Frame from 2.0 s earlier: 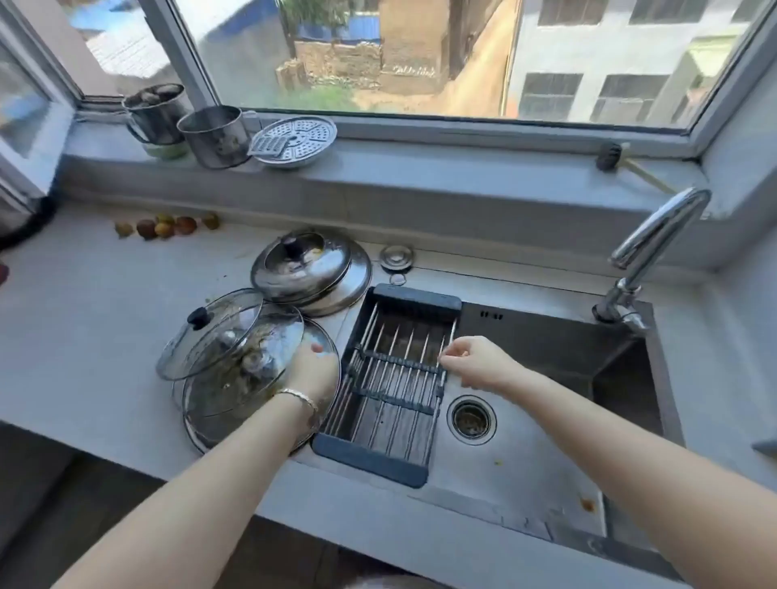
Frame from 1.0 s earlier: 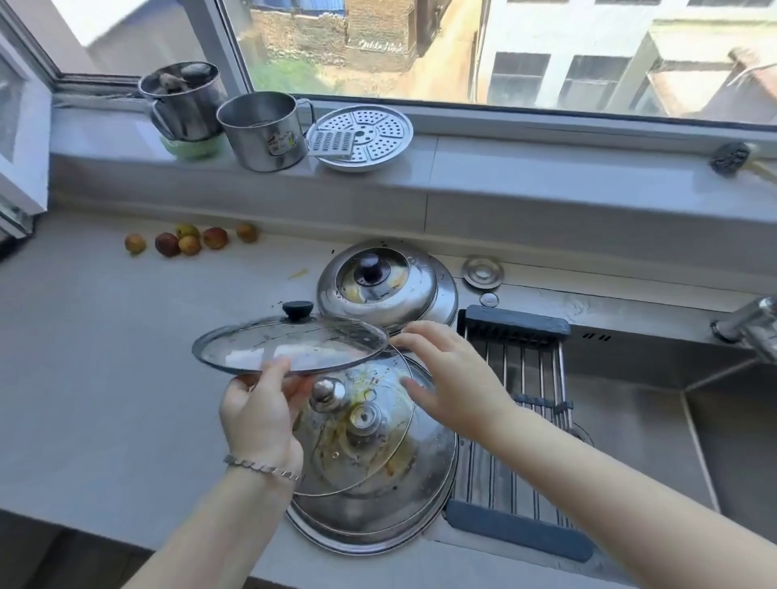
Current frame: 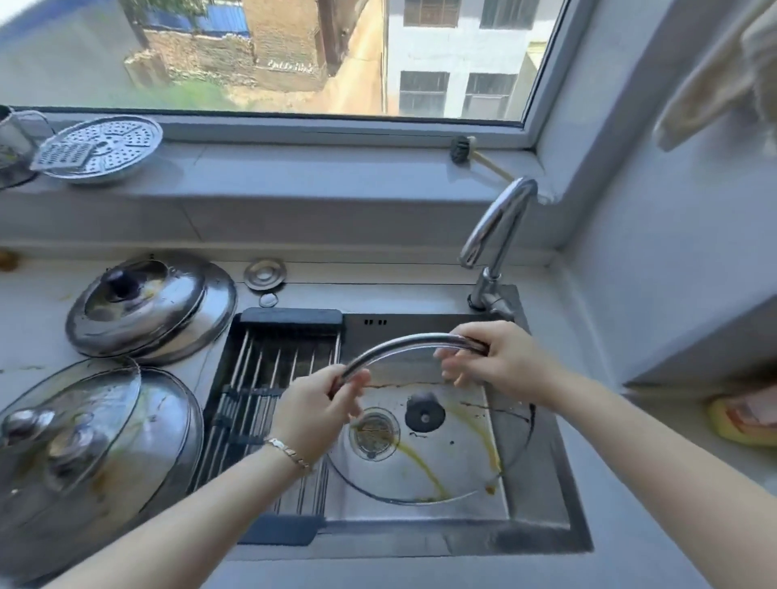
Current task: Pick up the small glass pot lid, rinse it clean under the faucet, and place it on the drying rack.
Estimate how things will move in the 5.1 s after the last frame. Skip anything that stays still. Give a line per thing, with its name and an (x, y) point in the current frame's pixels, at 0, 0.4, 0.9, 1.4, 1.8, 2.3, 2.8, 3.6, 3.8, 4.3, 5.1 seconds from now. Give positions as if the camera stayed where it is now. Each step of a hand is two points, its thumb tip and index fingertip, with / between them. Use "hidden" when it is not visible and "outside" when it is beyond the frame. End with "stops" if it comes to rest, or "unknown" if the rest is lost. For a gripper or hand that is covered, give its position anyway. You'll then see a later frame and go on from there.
small glass lid with black knob: (427, 417) (426, 373) (425, 320) (440, 319) (452, 322) (445, 335) (427, 321) (446, 329) (451, 322) (409, 283) (407, 295)
left hand: (378, 373)/(366, 391) (352, 334)/(352, 373) (364, 297)/(362, 334) (379, 295)/(376, 333) (386, 299)/(388, 337) (372, 317)/(380, 351) (360, 305)/(362, 344) (381, 315)/(376, 358) (378, 313)/(383, 350) (343, 274)/(349, 311) (339, 280)/(344, 321)
right hand: (442, 363)/(437, 362) (497, 316)/(499, 346) (493, 314)/(491, 321) (502, 325)/(496, 337) (392, 342)/(402, 302) (403, 351)/(407, 307) (426, 322)/(448, 291) (432, 316)/(459, 287) (375, 318)/(388, 278) (417, 376)/(419, 347) (431, 394)/(433, 386)

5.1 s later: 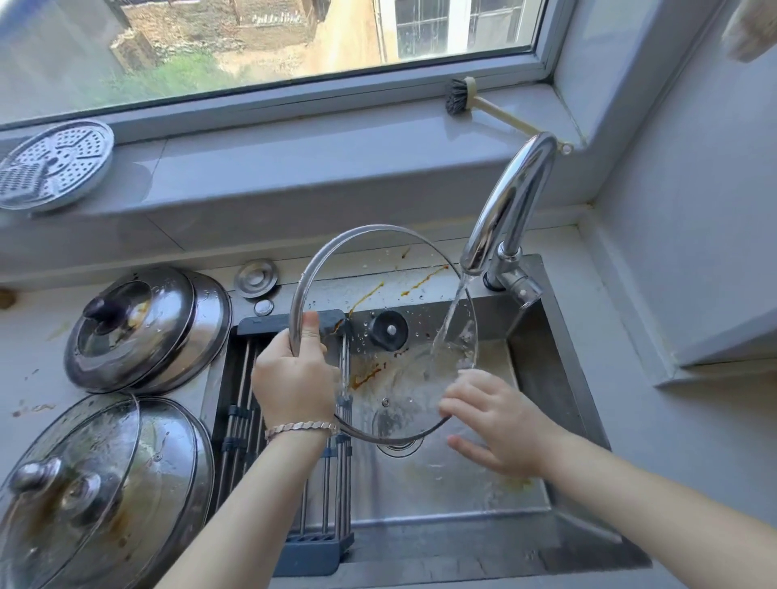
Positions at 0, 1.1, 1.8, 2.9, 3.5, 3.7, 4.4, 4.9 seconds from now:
small glass lid with black knob: (385, 333) (478, 441) (446, 377) (407, 356) (369, 339) (375, 334) (411, 369) (431, 378)
left hand: (310, 305)/(324, 353) (469, 437)/(481, 422) (390, 325)/(417, 356) (331, 311)/(368, 327) (281, 323)/(326, 333) (283, 327)/(331, 331) (313, 349)/(355, 365) (338, 334)/(380, 359)
right hand: (440, 422)/(443, 405) (448, 402)/(434, 400) (393, 306)/(416, 275) (358, 377)/(353, 335) (410, 391)/(417, 335) (397, 392)/(429, 329) (459, 292)/(462, 270) (348, 358)/(341, 301)

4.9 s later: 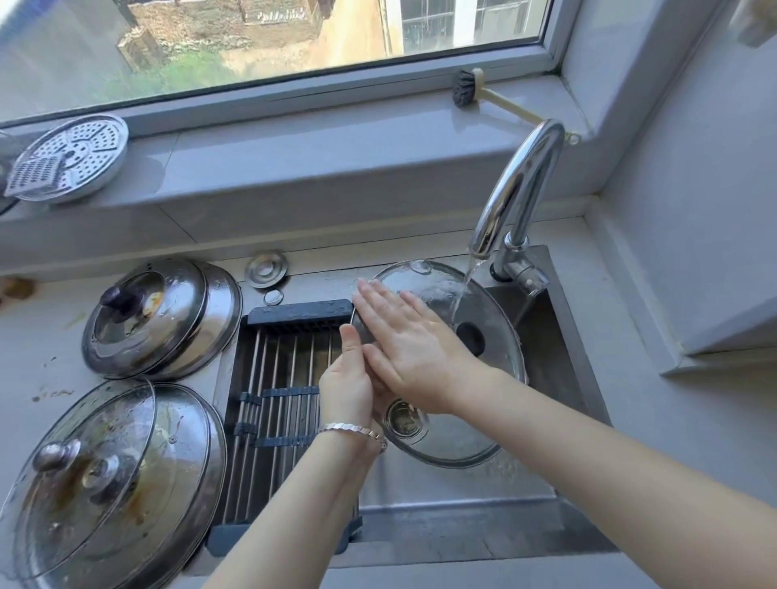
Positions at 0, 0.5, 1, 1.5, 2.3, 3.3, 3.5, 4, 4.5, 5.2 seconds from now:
small glass lid with black knob: (439, 361) (404, 352) (398, 371) (424, 364) (441, 346) (451, 424) (436, 395) (490, 382) (402, 376) (397, 414)
left hand: (349, 317)/(389, 342) (326, 312)/(366, 335) (311, 321)/(348, 348) (350, 318)/(381, 345) (359, 369)/(399, 386) (416, 363)/(398, 397) (369, 316)/(376, 296) (412, 380)/(446, 410) (361, 346)/(368, 350) (363, 389)/(356, 393)
right hand: (359, 340)/(351, 286) (409, 317)/(429, 313) (419, 331)/(431, 337) (446, 322)/(456, 341) (479, 268)/(470, 259) (480, 390)/(459, 430) (516, 368)/(488, 384) (500, 273)/(507, 307) (510, 337)/(529, 320) (385, 413)/(385, 395)

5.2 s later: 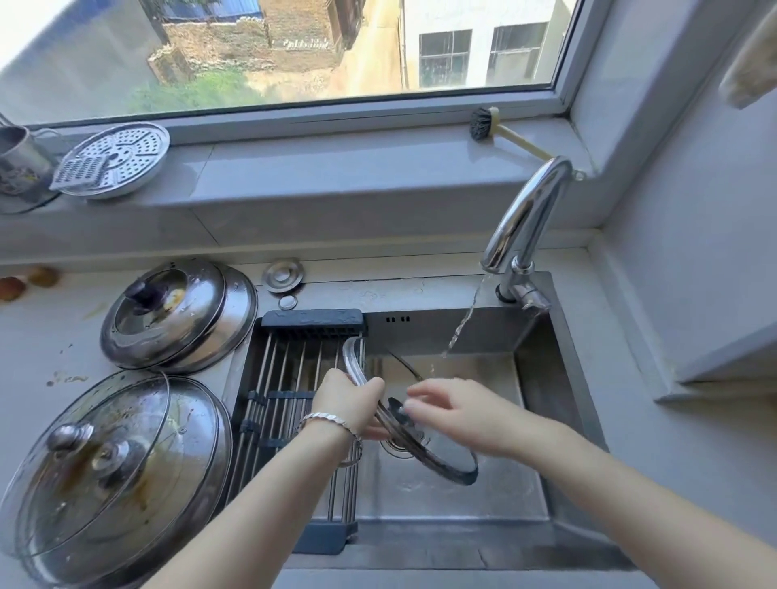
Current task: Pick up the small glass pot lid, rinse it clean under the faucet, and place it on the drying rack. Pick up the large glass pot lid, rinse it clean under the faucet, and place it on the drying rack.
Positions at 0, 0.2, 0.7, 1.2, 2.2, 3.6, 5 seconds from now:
small glass lid with black knob: (408, 413) (402, 395) (448, 433) (381, 395) (335, 397) (321, 397) (321, 397)
large glass lid with steel knob: (85, 459) (85, 459) (85, 459) (85, 459) (85, 459) outside (415, 360)
left hand: (375, 389)/(369, 392) (399, 377)/(393, 389) (326, 455)/(333, 451) (260, 464)/(266, 466) (222, 424)/(231, 423) outside (340, 307)/(380, 327)
right hand: (397, 410)/(396, 396) (416, 425)/(421, 423) (491, 386)/(489, 392) (423, 357)/(414, 362) (364, 375)/(380, 384) (230, 363)/(216, 399) (511, 291)/(515, 323)

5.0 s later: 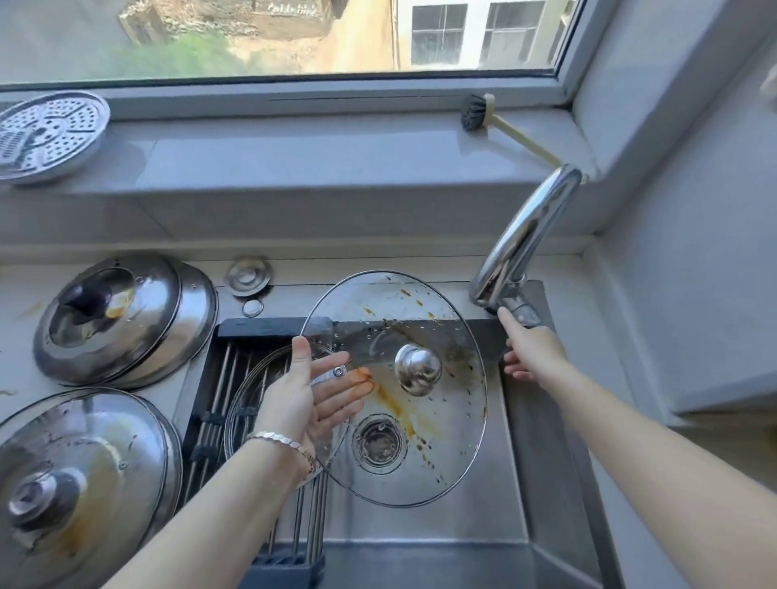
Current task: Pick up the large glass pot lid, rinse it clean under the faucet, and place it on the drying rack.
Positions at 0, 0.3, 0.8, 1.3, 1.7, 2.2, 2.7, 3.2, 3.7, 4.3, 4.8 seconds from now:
large glass lid with steel knob: (391, 387) (401, 379) (414, 382) (393, 353) (390, 356) (386, 378) (407, 382) (419, 402) (419, 436) (421, 431) (414, 419)
left hand: (301, 333)/(350, 354) (309, 328)/(358, 347) (316, 329)/(367, 348) (297, 353)/(350, 354) (291, 363)/(346, 363) (279, 371)/(335, 377) (300, 359)/(349, 374) (319, 363)/(363, 389) (342, 383)/(392, 422) (356, 382)/(397, 426) (343, 371)/(388, 410)
right hand: (500, 308)/(503, 343) (521, 324)/(510, 344) (516, 323)/(513, 349) (391, 375)/(445, 323) (393, 399)/(424, 325) (435, 384)/(474, 336) (358, 457)/(343, 410) (345, 424)/(339, 352) (379, 326)/(426, 301) (419, 306)/(464, 316) (357, 329)/(415, 299)

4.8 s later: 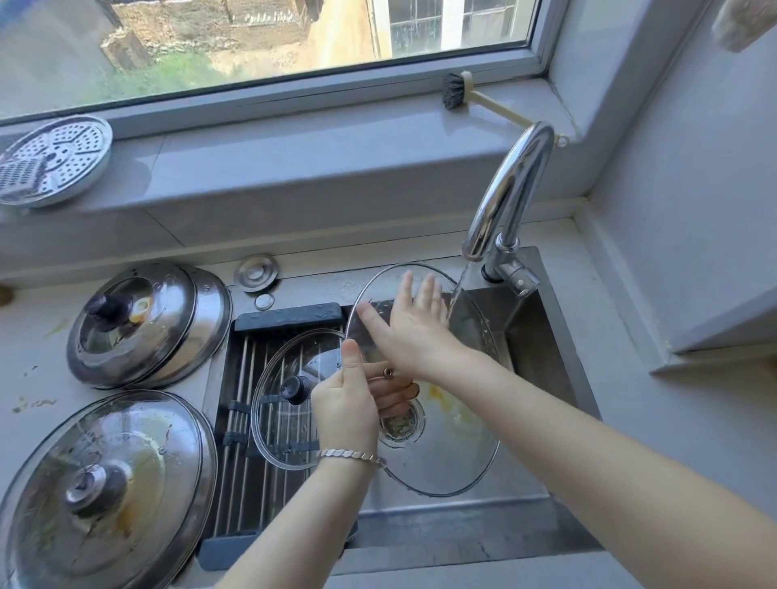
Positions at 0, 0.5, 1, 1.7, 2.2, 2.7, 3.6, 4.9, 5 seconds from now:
large glass lid with steel knob: (424, 378) (407, 354) (392, 337) (400, 344) (419, 347) (416, 353) (516, 389) (459, 367) (451, 372)
left hand: (353, 335)/(397, 367) (302, 329)/(351, 349) (289, 322)/(338, 340) (314, 313)/(358, 338) (339, 307)/(379, 337) (334, 312)/(375, 341) (426, 374)/(428, 390) (344, 340)/(387, 336) (336, 346)/(380, 339)
right hand: (362, 299)/(413, 269) (441, 326)/(430, 292) (421, 371)/(424, 309) (446, 304)/(451, 278) (426, 292)/(450, 315) (440, 293)/(451, 316) (523, 339)/(512, 335) (411, 390)/(432, 322) (407, 422)/(418, 352)

